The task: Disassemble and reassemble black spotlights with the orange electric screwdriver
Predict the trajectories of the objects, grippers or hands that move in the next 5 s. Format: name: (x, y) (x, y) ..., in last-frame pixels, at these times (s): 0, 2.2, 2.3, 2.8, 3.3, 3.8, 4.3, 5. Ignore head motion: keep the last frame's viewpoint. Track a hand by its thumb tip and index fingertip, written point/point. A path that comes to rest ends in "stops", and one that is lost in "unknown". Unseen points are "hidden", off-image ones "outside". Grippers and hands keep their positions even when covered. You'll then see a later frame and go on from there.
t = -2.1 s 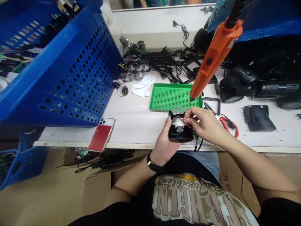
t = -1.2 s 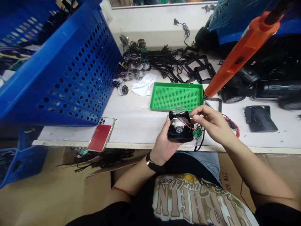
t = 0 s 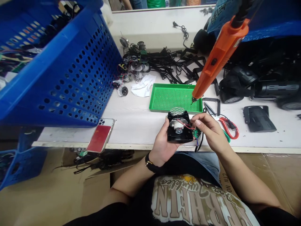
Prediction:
black spotlight body with LED module and cord: (180, 127) (180, 129) (180, 129) (184, 129) (181, 128) (181, 127) (181, 127) (171, 123)
right hand: (194, 121)/(192, 121) (183, 128)/(177, 128) (182, 129)/(176, 129) (199, 126)/(199, 116) (192, 117)/(188, 109) (183, 123)/(178, 116) (187, 121)/(180, 115) (192, 137)/(188, 121)

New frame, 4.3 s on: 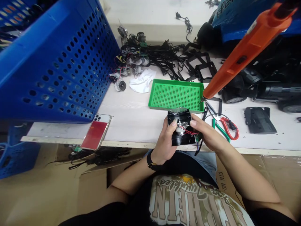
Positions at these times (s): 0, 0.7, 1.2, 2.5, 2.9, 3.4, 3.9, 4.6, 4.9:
black spotlight body with LED module and cord: (182, 127) (171, 122) stops
left hand: (176, 118)/(179, 112) (165, 114)/(168, 107) (167, 116)/(167, 110) (169, 114)/(169, 111) (164, 112)/(169, 113) (165, 113)/(170, 113) (166, 113)/(170, 112) (167, 115)/(170, 113) (169, 118)/(170, 111)
right hand: (189, 121)/(181, 114) (193, 138)/(190, 121) (190, 136)/(178, 133) (181, 131)/(176, 134) (179, 133)/(166, 132) (181, 134)/(166, 129) (180, 134)/(170, 129) (179, 136)/(168, 131) (184, 140)/(183, 128)

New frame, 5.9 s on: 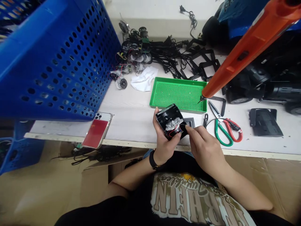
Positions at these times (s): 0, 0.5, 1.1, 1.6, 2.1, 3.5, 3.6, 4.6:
black spotlight body with LED module and cord: (171, 122) (170, 122) (170, 123) (170, 123) (168, 123) (180, 124) (180, 123) (174, 122)
left hand: (182, 133)/(158, 110) (181, 132)/(157, 108) (181, 133)/(156, 110) (181, 131)/(164, 109) (181, 133)/(151, 110) (186, 137)/(179, 111) (186, 136)/(178, 111) (181, 133)/(173, 111)
right hand: (192, 135)/(186, 127) (192, 138)/(188, 132) (187, 138)/(182, 134) (189, 138)/(183, 135) (189, 135)/(184, 134) (192, 141)/(187, 139) (192, 141)/(187, 138) (249, 122)/(276, 114)

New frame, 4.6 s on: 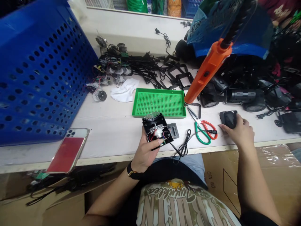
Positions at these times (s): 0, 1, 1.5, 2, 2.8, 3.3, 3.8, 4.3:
black spotlight housing cover: (229, 119) (229, 119) (229, 119) (229, 119) (176, 126) (167, 131) (171, 132) (166, 134)
assembled black spotlight with bracket: hidden (280, 88) (266, 98) (254, 108) stops
left hand: (164, 138)/(155, 119) (162, 133)/(154, 116) (163, 133)/(154, 114) (161, 132)/(153, 114) (151, 131)/(150, 116) (145, 134)/(148, 117) (150, 138)/(149, 119) (156, 142)/(151, 120)
right hand: (221, 121)/(238, 113) (299, 80)/(300, 78) unknown

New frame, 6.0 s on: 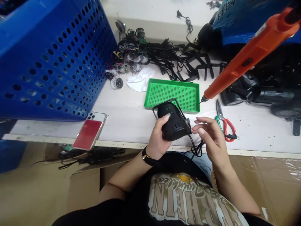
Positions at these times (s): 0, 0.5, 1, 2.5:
black spotlight body with LED module and cord: (173, 122) (173, 128) (180, 139) (163, 126)
black spotlight housing cover: (174, 119) (174, 126) (181, 137) (165, 125)
orange electric screwdriver: (247, 58) (247, 58) (247, 58) (244, 65)
left hand: (169, 114)/(175, 113) (175, 130)/(173, 117) (190, 155)/(170, 119) (162, 125)/(162, 116)
right hand: (197, 131)/(197, 122) (194, 137)/(191, 127) (190, 149)/(190, 134) (240, 43)/(231, 27)

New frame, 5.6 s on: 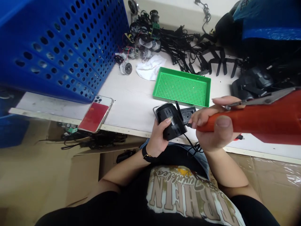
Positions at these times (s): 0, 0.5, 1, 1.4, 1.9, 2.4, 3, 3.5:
black spotlight body with LED module and cord: (171, 122) (173, 123) (174, 122) (175, 122) (179, 127) (183, 131) (186, 132) (187, 133)
black spotlight housing cover: (172, 120) (175, 121) (175, 120) (176, 120) (180, 125) (185, 129) (187, 130) (188, 131)
orange electric screwdriver: (254, 119) (254, 112) (230, 149) (234, 155) (244, 134) (241, 128) (254, 138) (265, 132)
right hand: (217, 118)/(217, 105) (215, 111)/(212, 103) (217, 150)/(209, 133) (208, 152)/(206, 141) (272, 134)/(256, 108) (261, 123)/(244, 109) (246, 133)/(233, 124) (291, 129)/(278, 107)

